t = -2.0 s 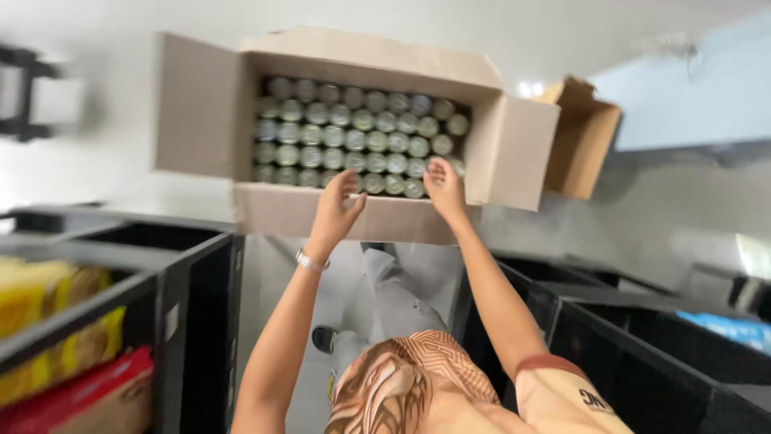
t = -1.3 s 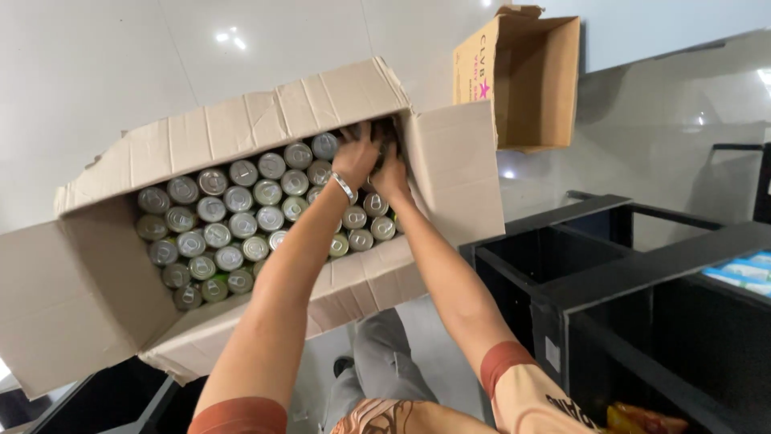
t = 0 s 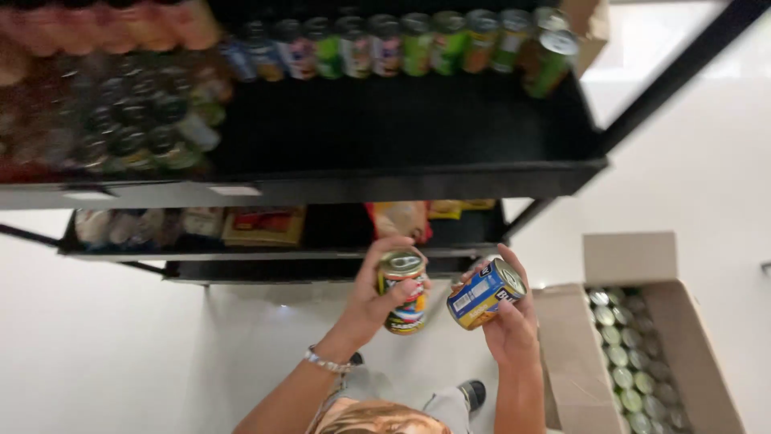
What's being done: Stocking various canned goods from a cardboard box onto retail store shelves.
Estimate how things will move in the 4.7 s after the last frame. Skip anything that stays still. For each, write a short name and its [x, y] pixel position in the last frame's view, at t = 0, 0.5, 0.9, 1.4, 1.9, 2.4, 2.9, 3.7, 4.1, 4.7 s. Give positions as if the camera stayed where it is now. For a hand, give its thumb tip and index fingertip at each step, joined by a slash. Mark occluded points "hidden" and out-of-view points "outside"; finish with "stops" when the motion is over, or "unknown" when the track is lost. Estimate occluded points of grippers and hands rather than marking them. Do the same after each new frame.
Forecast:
colorful yellow-green sardine can: [404, 291] [208, 136] [240, 87] [239, 70] [233, 53] stops
blue and yellow label can: [485, 293] [272, 159] [250, 120] [257, 108] [246, 104] [238, 84] hidden hidden hidden hidden
left hand: [412, 287]/[409, 247] [234, 152]/[194, 88] [249, 99]/[244, 51] [232, 46]/[240, 33] [218, 43]/[223, 37] [168, 124]/[165, 99] [448, 298]/[463, 279] outside outside outside
right hand: [512, 303]/[503, 248] [274, 177]/[288, 105] [255, 129]/[253, 87] [261, 127]/[260, 77] [253, 122]/[256, 79] [253, 107]/[250, 57] [551, 353]/[556, 346] outside outside outside

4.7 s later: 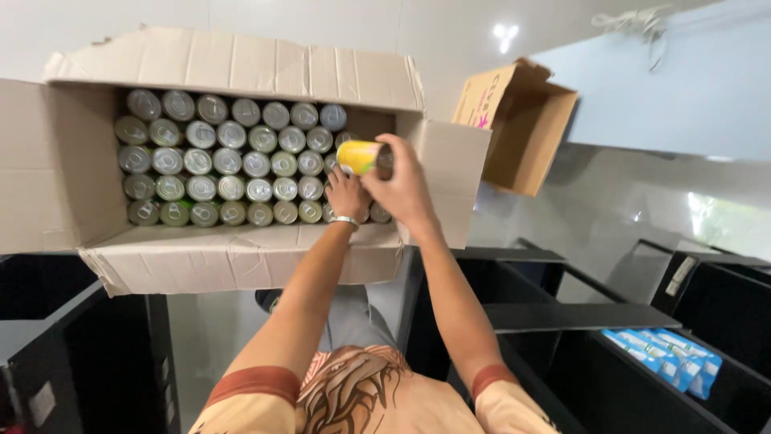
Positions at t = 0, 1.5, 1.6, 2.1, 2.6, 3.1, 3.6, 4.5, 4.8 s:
white, blue and red sardine can: [342, 180] outside outside outside outside outside outside stops
yellow and green label can: [364, 158] outside outside outside outside outside stops
left hand: [361, 184]/[354, 168] outside outside outside outside outside outside [254, 404]/[240, 389] [304, 286]/[302, 261]
right hand: [371, 169]/[383, 136] outside outside outside outside outside outside [355, 337]/[356, 316] [376, 254]/[385, 239]

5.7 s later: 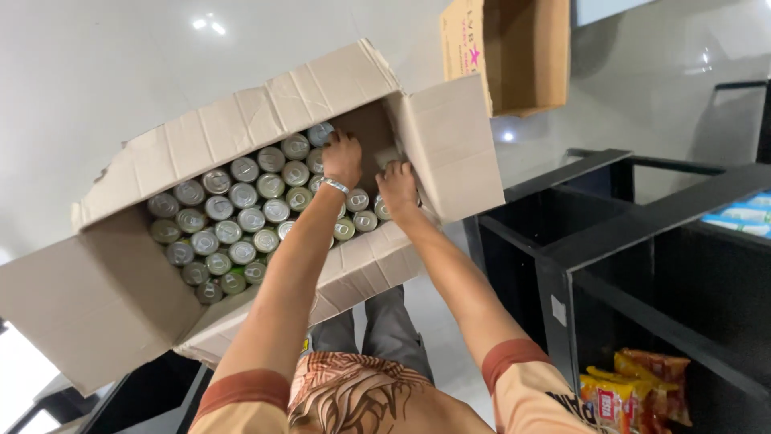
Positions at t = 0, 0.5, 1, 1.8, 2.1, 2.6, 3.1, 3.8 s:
colorful yellow-green sardine can: [339, 145] [305, 247] outside outside outside outside outside outside
blue and white 555 can: [395, 170] [377, 183] outside outside outside outside outside outside
left hand: [352, 163]/[347, 141] [305, 263]/[282, 233] outside outside outside outside outside outside
right hand: [386, 183]/[384, 175] [389, 201]/[371, 178] outside outside outside outside outside outside

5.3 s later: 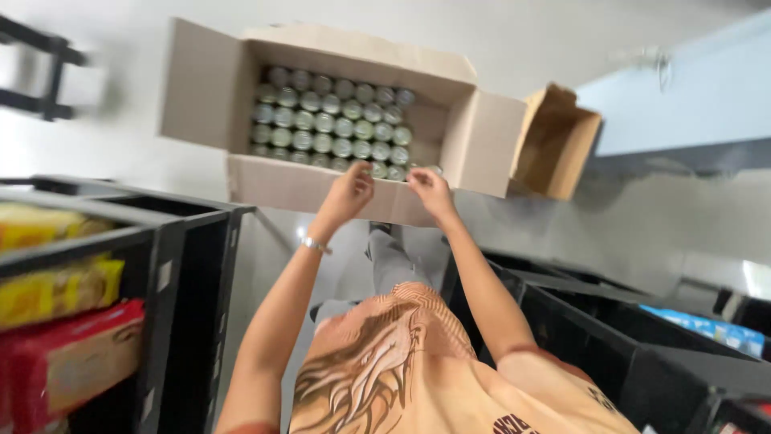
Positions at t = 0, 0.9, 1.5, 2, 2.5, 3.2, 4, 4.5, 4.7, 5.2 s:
light green sardine can: [399, 154] [395, 152] [401, 152] [243, 210] outside outside outside hidden hidden hidden
Young's Town sardine can: [401, 135] [400, 137] [437, 117] [387, 177] outside outside outside outside outside hidden
left hand: [372, 187]/[371, 167] [411, 165]/[390, 139] [411, 159]/[395, 144] [242, 233]/[192, 188] outside outside outside outside outside outside
right hand: [410, 180]/[410, 173] [387, 141]/[400, 129] [442, 126]/[449, 113] [405, 155]/[364, 150] outside outside outside outside outside outside

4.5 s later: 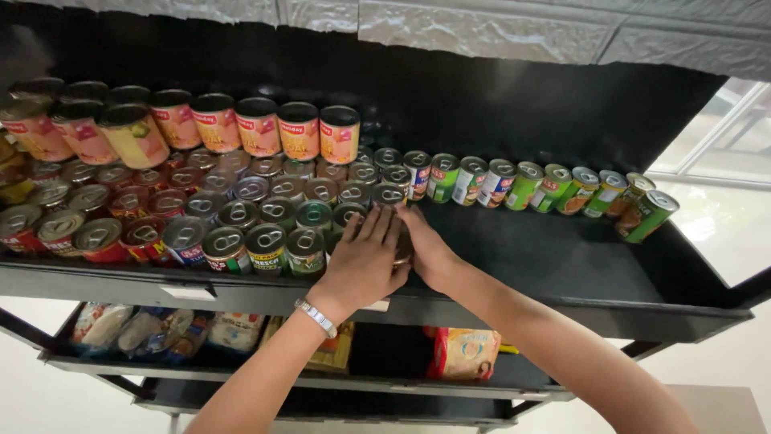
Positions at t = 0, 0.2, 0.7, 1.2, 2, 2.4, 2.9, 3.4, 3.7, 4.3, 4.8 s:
left hand: [404, 267]/[393, 217] [403, 267]/[393, 211] [412, 250]/[399, 183] [427, 304]/[418, 241] outside outside outside outside outside outside outside/[726, 429]
right hand: [397, 207]/[384, 211] [400, 199]/[377, 211] [409, 151]/[384, 174] [460, 285]/[448, 246] outside outside outside outside outside outside outside

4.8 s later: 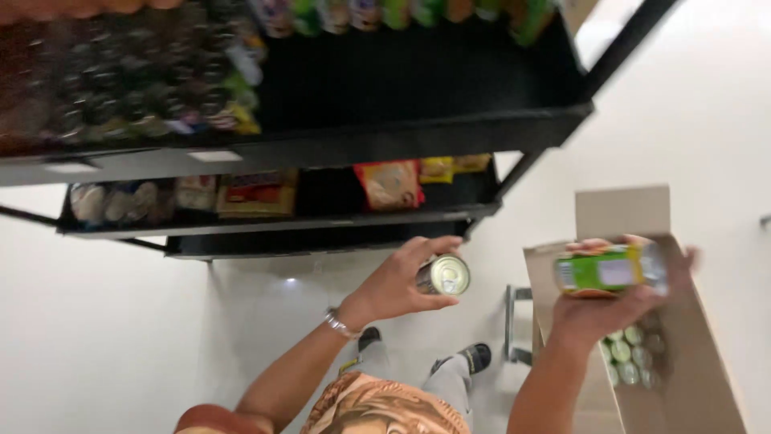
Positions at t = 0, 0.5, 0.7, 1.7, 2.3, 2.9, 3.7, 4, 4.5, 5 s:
blue and orange label can: [443, 276] [253, 98] [261, 41] [274, 16] hidden hidden hidden hidden hidden hidden
green can with yellow rim: [608, 270] [367, 148] [306, 107] [281, 57] [291, 57] hidden hidden hidden hidden hidden
light green sardine can: hidden hidden hidden hidden hidden hidden [640, 371] [634, 363] [663, 385] [582, 282]
blue and white 555 can: hidden hidden hidden hidden hidden hidden [636, 372] [636, 384] [688, 430] [648, 318]
left hand: [453, 303]/[457, 240] [256, 107]/[224, 42] [275, 45]/[259, 1] [254, 6]/outside [265, 59]/[262, 2] [519, 273]/[548, 264] [627, 383]/[644, 362] [627, 378]/[646, 359] [659, 388]/[663, 367] [578, 265]/[596, 257]
right hand: [660, 298]/[710, 273] [335, 164]/[376, 87] [290, 132]/[282, 48] [269, 69]/[276, 4] [292, 71]/[294, 7] [562, 341]/[562, 331] [644, 387]/[667, 369] [640, 393]/[664, 389] outside [727, 331]/[699, 285]

